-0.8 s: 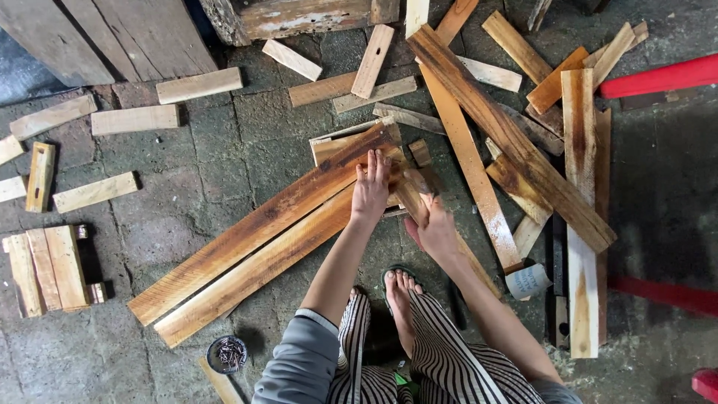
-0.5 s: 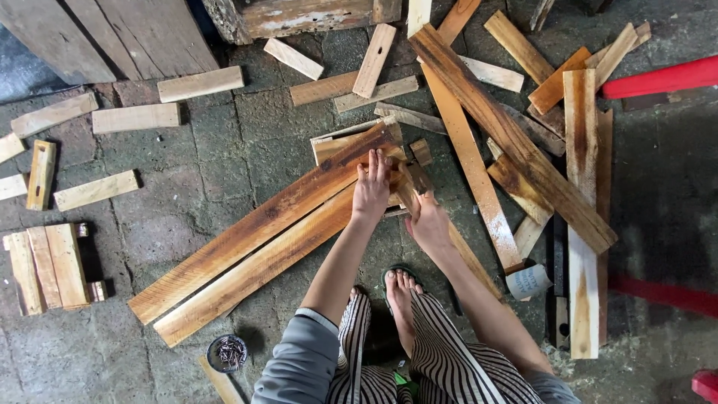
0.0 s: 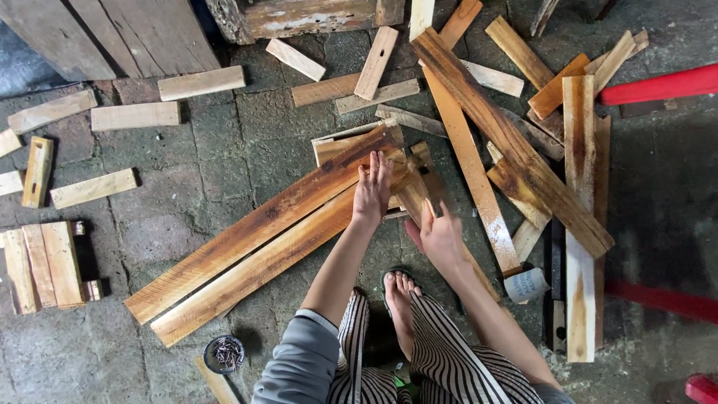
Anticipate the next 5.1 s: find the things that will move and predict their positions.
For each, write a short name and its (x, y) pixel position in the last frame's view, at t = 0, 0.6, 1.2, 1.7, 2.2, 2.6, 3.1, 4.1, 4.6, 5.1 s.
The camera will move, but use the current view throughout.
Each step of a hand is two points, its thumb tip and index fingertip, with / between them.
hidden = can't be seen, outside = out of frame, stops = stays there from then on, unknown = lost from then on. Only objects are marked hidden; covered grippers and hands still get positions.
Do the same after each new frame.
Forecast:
claw hammer with wooden handle and black grip: (443, 244) (452, 245) (538, 237) (527, 229) stops
right hand: (419, 214)/(424, 211) (430, 218)/(440, 218) (503, 213)/(511, 205) (404, 177)/(408, 154) (403, 177)/(407, 154) (402, 177)/(405, 152) (400, 178)/(403, 155) (400, 177)/(396, 149) stops

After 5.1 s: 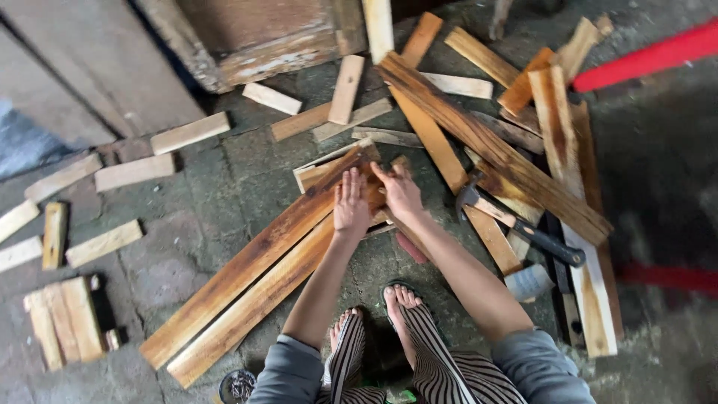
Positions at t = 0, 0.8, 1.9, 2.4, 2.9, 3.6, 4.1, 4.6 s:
claw hammer with wooden handle and black grip: (517, 224) (517, 224) (526, 243) (427, 251) (428, 234) (422, 251) (417, 247) (418, 244)
left hand: (374, 214)/(363, 176) (369, 209)/(362, 178) (372, 207)/(363, 178) (371, 207)/(362, 177) (369, 205)/(363, 178) (364, 205)/(362, 177) (363, 202)/(363, 176) (354, 200)/(362, 175)
right hand: (379, 190)/(372, 166) (381, 192)/(374, 165) (491, 228)/(499, 229) (408, 235)/(410, 239) (410, 211)/(422, 207) (396, 232)/(400, 234) (398, 232)/(395, 244) (397, 216)/(404, 227)

